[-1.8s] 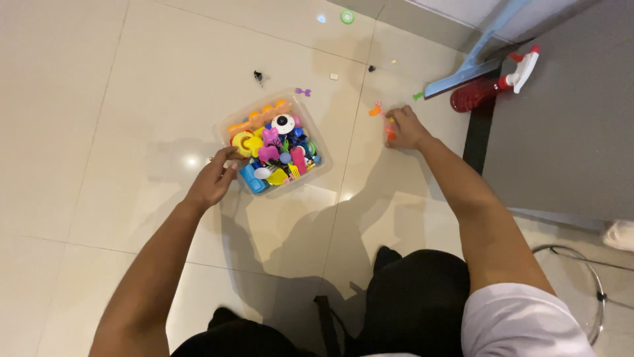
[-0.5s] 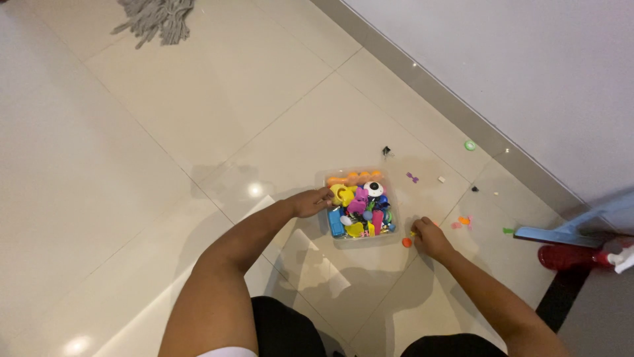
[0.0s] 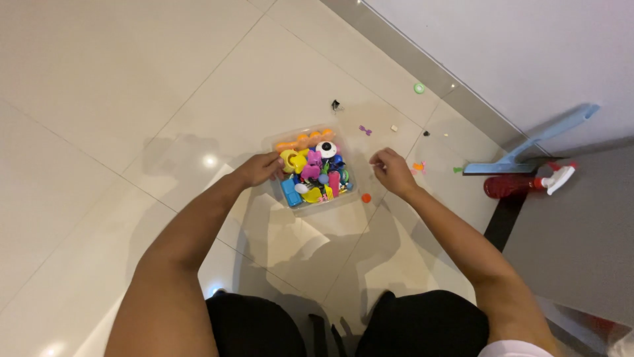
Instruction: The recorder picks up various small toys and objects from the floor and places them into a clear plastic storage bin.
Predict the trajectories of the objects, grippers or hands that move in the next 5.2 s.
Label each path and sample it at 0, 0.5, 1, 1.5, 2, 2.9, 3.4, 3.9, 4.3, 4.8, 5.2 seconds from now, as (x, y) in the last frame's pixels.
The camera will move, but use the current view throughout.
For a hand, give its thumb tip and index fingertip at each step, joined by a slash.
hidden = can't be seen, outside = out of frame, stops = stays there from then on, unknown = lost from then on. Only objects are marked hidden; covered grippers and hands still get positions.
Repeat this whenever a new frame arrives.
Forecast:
round orange cap: (367, 198) (367, 198) (367, 198) (367, 198) (357, 203) (362, 203) (362, 203) (363, 205) (365, 207) (384, 187) (332, 180)
small yellow toy fork: (378, 186) (377, 187) (377, 187) (362, 198) (365, 198) (371, 200) (366, 204) (360, 208) hidden hidden hidden
small salmon toy piece: hidden (390, 177) (390, 177) (390, 177) (390, 177) (390, 177) (368, 207) hidden hidden hidden hidden
orange toy figure: (418, 167) (412, 169) (409, 170) hidden hidden (326, 174) stops
left hand: (282, 161)/(284, 167) (278, 161)/(278, 171) (273, 166)/(274, 177) (275, 165)/(275, 176) (276, 166)/(276, 176) (279, 166)/(277, 179) stops
right hand: (378, 167)/(374, 163) (398, 156)/(397, 147) (403, 175)/(411, 162) (356, 213)/(359, 192) (356, 212)/(354, 200) (353, 174)/(350, 161) (369, 215)/(362, 195) (363, 209)/(353, 203) (364, 209)/(360, 202) (381, 195)/(384, 189) (346, 176)/(347, 165)

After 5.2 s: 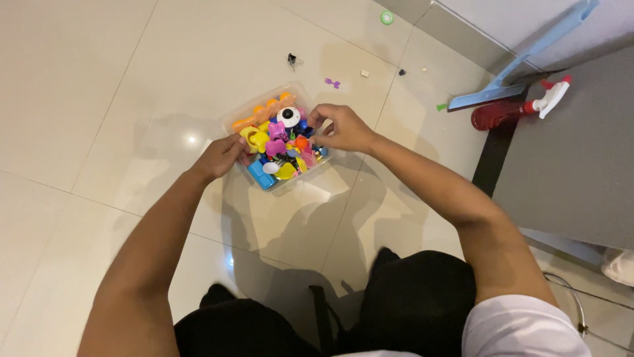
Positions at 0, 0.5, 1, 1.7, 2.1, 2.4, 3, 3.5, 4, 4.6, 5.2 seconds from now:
black binder clip: (291, 60) (291, 60) (309, 82) (395, 76) hidden hidden hidden hidden hidden hidden hidden
small purple toy fork: (333, 83) (333, 83) (333, 83) (333, 83) (333, 83) (333, 83) (334, 98) (342, 117) (324, 109) hidden hidden
right hand: (313, 139)/(312, 125) (295, 87)/(288, 70) (315, 92)/(309, 88) (391, 82)/(395, 67) (411, 73)/(418, 63) (352, 63)/(358, 63) (339, 108)/(338, 101) (346, 119)/(344, 112) (331, 110)/(331, 104) (328, 127)/(330, 121) (334, 133)/(333, 122)

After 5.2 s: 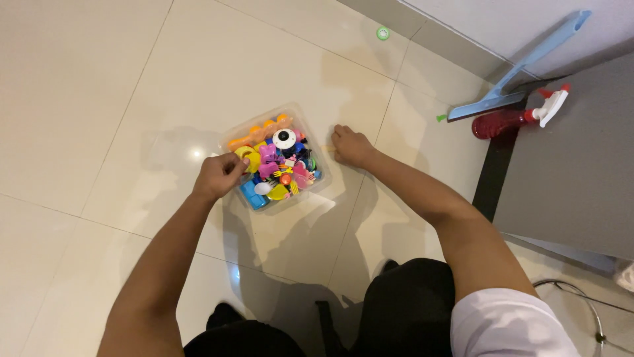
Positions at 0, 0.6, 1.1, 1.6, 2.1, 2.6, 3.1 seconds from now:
clear plastic bin of toys: (272, 159) (276, 166) (288, 168) (288, 171) (297, 160) stops
beige toy knife: (330, 150) (292, 156) stops
round light green lid: (382, 33) (382, 33) (382, 33) (382, 33) (364, 30) (347, 53) (332, 84)
small blue toy piece: hidden hidden (254, 132) (254, 132) (254, 132) (257, 120) (241, 103)
left hand: (246, 161)/(240, 173) (250, 174)/(247, 180) (258, 174)/(256, 182) (261, 179)/(259, 185) (258, 186)/(257, 188) (255, 122)/(247, 107) (242, 105)/(236, 106)
right hand: (337, 154)/(336, 143) (326, 146)/(329, 134) (414, 135)/(412, 121) (365, 141)/(364, 138) (360, 60)/(366, 28) (355, 63)/(354, 55) (342, 85)/(340, 84)

